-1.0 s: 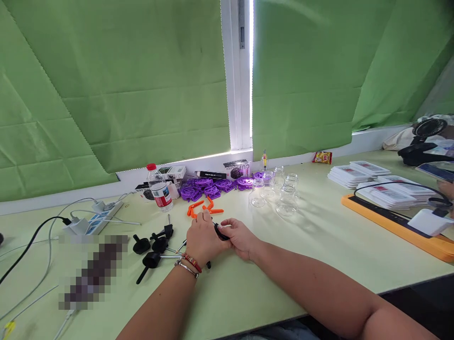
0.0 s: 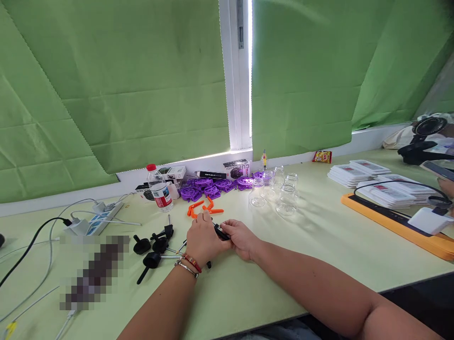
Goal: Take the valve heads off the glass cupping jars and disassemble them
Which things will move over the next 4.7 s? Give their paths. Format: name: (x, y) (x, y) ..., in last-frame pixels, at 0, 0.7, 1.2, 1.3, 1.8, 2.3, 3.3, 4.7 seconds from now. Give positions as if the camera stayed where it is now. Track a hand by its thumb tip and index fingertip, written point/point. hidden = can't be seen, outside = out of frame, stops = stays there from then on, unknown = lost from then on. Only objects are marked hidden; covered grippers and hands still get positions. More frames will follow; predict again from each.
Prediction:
black valve head assembly: (221, 232) (219, 231) (216, 222) (215, 219) (225, 200) stops
left hand: (229, 239)/(210, 212) (226, 239)/(208, 210) (226, 234)/(211, 203) (226, 232)/(209, 202) (189, 217)/(183, 206) (188, 224)/(187, 216) (179, 223)/(183, 219) (174, 228)/(175, 226)
right hand: (218, 225)/(222, 227) (216, 229)/(221, 230) (219, 227)/(219, 230) (221, 225)/(222, 228) (236, 204)/(232, 204) (238, 204)/(233, 203) (247, 220)/(235, 220) (242, 207)/(237, 207)

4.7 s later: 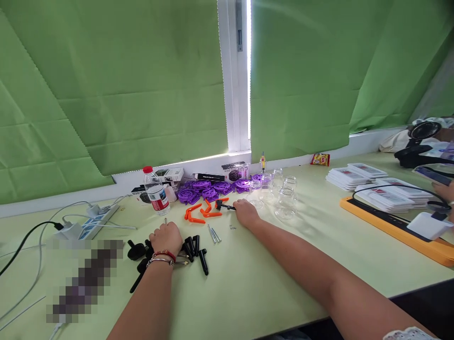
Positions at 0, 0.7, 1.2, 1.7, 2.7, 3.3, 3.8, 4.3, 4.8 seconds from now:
black round valve head with metal rod: hidden hidden (187, 221) (196, 225) (201, 224) (205, 225) (213, 232) stops
orange angled lever: (211, 214) (210, 215) (211, 207) (230, 209) (233, 210) (226, 217) (223, 225) stops
left hand: (170, 233)/(171, 230) (169, 228)/(173, 225) (189, 212)/(190, 210) (195, 214)/(199, 214) (208, 222)/(205, 218) (213, 225)/(208, 217) (212, 222)/(219, 220) (210, 219)/(220, 219) (207, 217)/(220, 220)
right hand: (240, 210)/(235, 210) (220, 216)/(216, 217) (221, 212)/(215, 209) (233, 216)/(235, 216) (237, 216)/(236, 215) (233, 223)/(231, 222) (231, 229)/(229, 228) stops

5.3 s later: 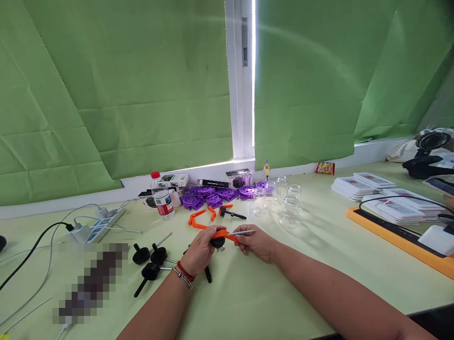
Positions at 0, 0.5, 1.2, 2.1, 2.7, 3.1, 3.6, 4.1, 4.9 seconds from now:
black round valve head with metal rod: (218, 241) (206, 230) (203, 229) (224, 243) (231, 253) (230, 255) (230, 256) (227, 247) (200, 225)
orange angled lever: (226, 233) (212, 222) (208, 220) (232, 236) (239, 248) (239, 251) (241, 254) (236, 240) (202, 215)
silver screw: hidden hidden hidden (234, 229) (229, 237) (230, 238) (228, 243) hidden hidden
left hand: (215, 227)/(224, 228) (203, 219)/(211, 219) (199, 218)/(205, 218) (221, 227)/(231, 230) (229, 233)/(236, 246) (227, 232)/(239, 243) (228, 233)/(235, 248) (225, 232)/(231, 235) (196, 221)/(199, 218)
right hand: (234, 236)/(234, 238) (232, 239)/(231, 241) (233, 249)/(231, 255) (240, 222)/(237, 222) (232, 230)/(229, 231) (232, 230)/(232, 230) (230, 241)/(230, 242) (231, 257)/(222, 242) (213, 291)/(205, 277)

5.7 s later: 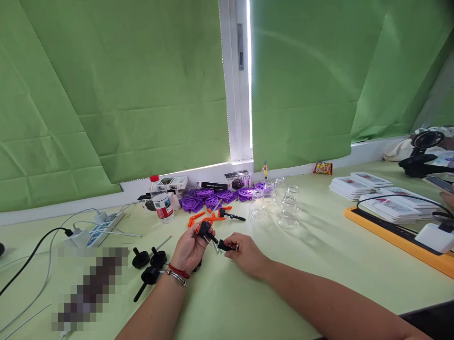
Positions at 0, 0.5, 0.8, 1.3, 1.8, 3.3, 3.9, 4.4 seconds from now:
black round valve head with metal rod: (205, 230) (205, 229) (206, 230) (208, 229) (212, 228) (215, 225) (218, 226) (212, 224)
left hand: (202, 225)/(206, 220) (202, 224)/(205, 221) (202, 224)/(207, 220) (204, 223)/(208, 221) (207, 222)/(211, 220) (222, 234)/(215, 219) (220, 234)/(216, 220) (218, 233)/(211, 218)
right hand: (227, 255)/(222, 247) (226, 255)/(220, 252) (223, 251)/(222, 255) (221, 252)/(221, 256) (221, 250)/(223, 256) (226, 245)/(227, 252) (225, 243)/(229, 250) (226, 247)/(223, 248)

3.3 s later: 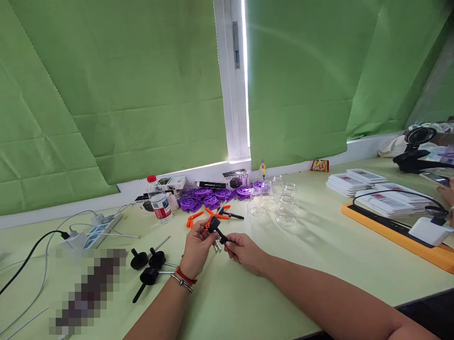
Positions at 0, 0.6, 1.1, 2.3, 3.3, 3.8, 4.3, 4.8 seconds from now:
left hand: (220, 233)/(213, 218) (219, 233)/(214, 219) (216, 232)/(209, 217) (237, 253)/(215, 221) (232, 257)/(217, 224) (235, 259)/(217, 224) (234, 255)/(220, 223) (230, 249)/(210, 217)
right hand: (224, 244)/(226, 250) (224, 242)/(227, 249) (224, 245)/(221, 247) (223, 241)/(228, 246) (221, 245)/(228, 250) (221, 247)/(228, 251) (221, 244)/(226, 252) (243, 228)/(240, 228)

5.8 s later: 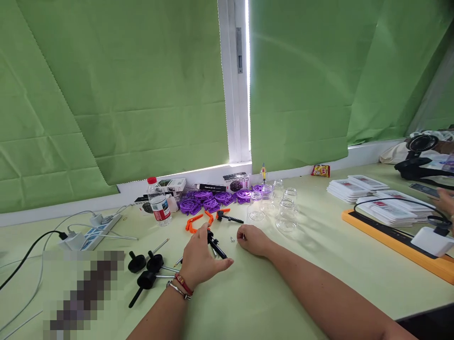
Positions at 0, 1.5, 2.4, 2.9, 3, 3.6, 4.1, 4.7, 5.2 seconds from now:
black round valve head with metal rod: (210, 235) (215, 246) (216, 249) (215, 249) (215, 248) stops
black plastic tube handle: (219, 251) (222, 263) (222, 265) (221, 264) (221, 263) (220, 262) (220, 260) stops
left hand: (228, 259)/(210, 224) (231, 280)/(220, 232) (230, 282)/(222, 236) (229, 283)/(222, 237) (229, 282)/(222, 237) (229, 279)/(222, 239) (228, 276)/(220, 237) (228, 273)/(219, 237) (227, 273)/(219, 238)
right hand: (241, 240)/(239, 241) (225, 255)/(225, 258) (226, 256)/(225, 259) (225, 256)/(227, 260) (226, 255)/(226, 259) (221, 259)/(226, 258) (222, 256)/(226, 256) stops

